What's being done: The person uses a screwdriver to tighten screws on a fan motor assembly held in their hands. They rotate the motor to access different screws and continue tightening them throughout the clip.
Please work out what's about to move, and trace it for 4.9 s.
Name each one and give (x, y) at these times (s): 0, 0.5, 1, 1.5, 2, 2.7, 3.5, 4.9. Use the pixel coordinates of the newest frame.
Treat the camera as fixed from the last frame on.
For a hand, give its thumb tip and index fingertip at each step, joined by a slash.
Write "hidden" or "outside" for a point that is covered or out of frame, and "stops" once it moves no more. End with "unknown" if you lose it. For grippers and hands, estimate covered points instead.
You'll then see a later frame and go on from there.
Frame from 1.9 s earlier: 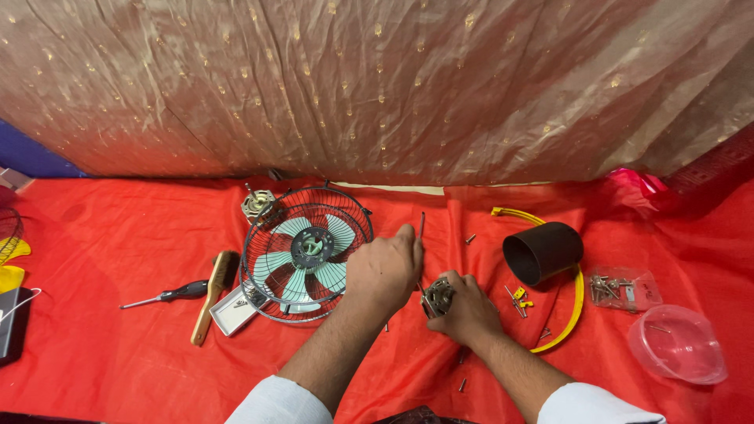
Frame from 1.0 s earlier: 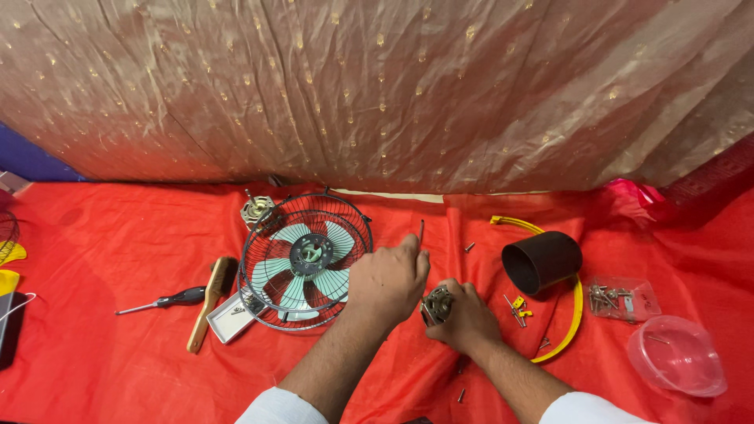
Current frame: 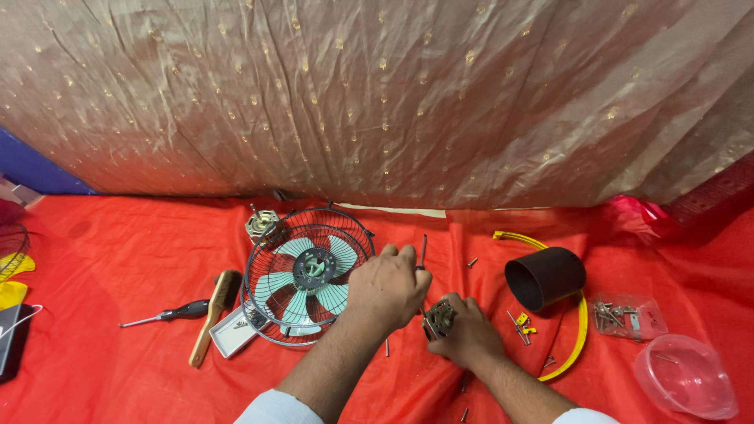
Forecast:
black screwdriver with silver-gray cap: (419, 271) (419, 279) (420, 282) (421, 272) (421, 281) (421, 273) (422, 276) (424, 286)
left hand: (421, 267)/(405, 267) (417, 268)/(402, 269) (420, 267)/(406, 273) (425, 267)/(407, 266) (422, 263)/(405, 272) (424, 269)/(407, 267) (422, 268)/(409, 265) (427, 283)/(410, 270)

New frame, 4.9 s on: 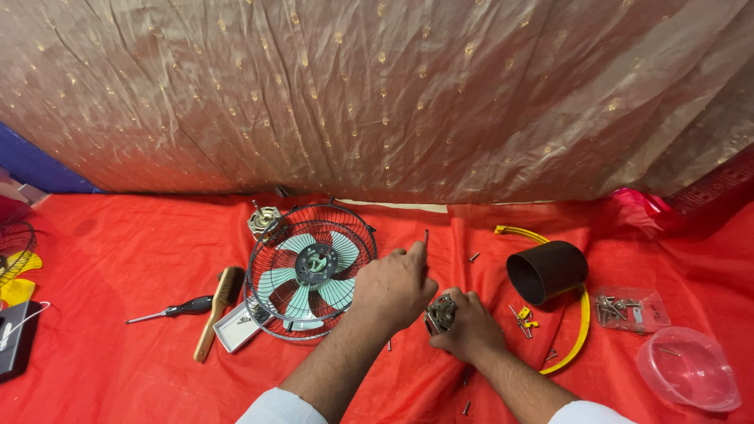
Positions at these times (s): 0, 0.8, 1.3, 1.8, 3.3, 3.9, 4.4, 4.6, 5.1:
left hand: (429, 278)/(412, 265) (428, 266)/(412, 262) (421, 261)/(406, 267) (423, 263)/(407, 269) (420, 259)/(405, 263) (422, 268)/(409, 267) (433, 272)/(411, 275) (433, 266)/(423, 246) (460, 254)/(449, 261)

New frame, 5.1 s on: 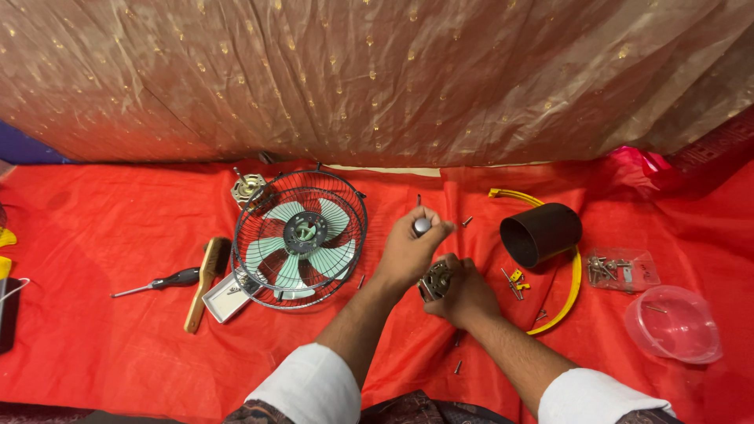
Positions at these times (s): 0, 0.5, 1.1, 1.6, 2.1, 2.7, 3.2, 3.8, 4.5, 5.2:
black screwdriver with silver-gray cap: (421, 232) (425, 216) (435, 212) (432, 227) (435, 230) (429, 221) (425, 213) (417, 213) (420, 216) (421, 221)
left hand: (453, 220)/(442, 226) (442, 218)/(440, 206) (440, 213)/(445, 201) (459, 228)/(443, 218) (460, 229)/(438, 218) (453, 220)/(437, 222) (430, 209)/(436, 205) (424, 211)/(424, 199) (432, 209)/(428, 195) (442, 212)/(423, 209)

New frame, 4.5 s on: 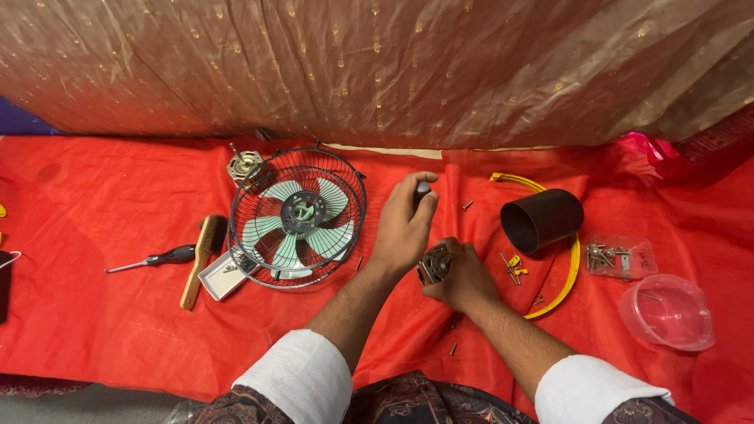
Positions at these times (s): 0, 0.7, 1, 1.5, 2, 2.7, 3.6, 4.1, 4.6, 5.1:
left hand: (433, 192)/(430, 178) (443, 195)/(424, 192) (420, 192)/(430, 184) (436, 199)/(426, 188) (433, 194)/(420, 192) (428, 195)/(419, 190) (429, 197)/(427, 188) (421, 199)/(427, 185) (441, 210)/(424, 197) (453, 211)/(433, 206)

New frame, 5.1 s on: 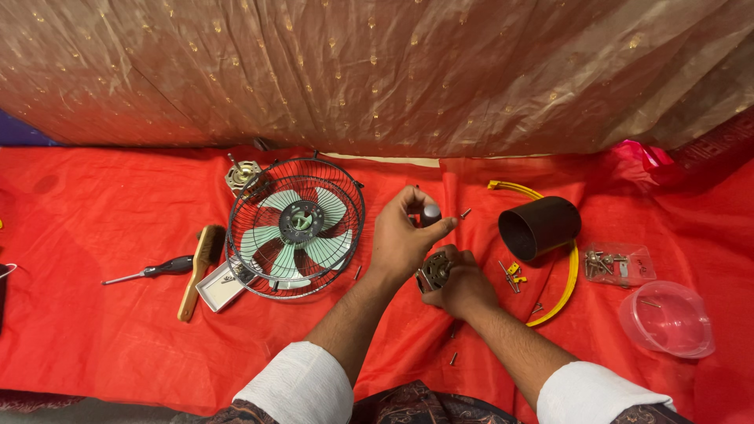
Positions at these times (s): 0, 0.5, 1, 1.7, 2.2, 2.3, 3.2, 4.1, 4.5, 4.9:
black screwdriver with silver-gray cap: (429, 218) (415, 208) (412, 216) (405, 214) (408, 216) (415, 212) (421, 226) (411, 215) (422, 219) (420, 208)
left hand: (451, 219)/(431, 214) (427, 204)/(425, 190) (432, 217)/(417, 202) (408, 200)/(413, 197) (424, 208)/(415, 200) (417, 208)/(423, 200) (441, 221)/(426, 219) (430, 216)/(423, 206) (439, 220)/(422, 221) (418, 205)/(420, 195)

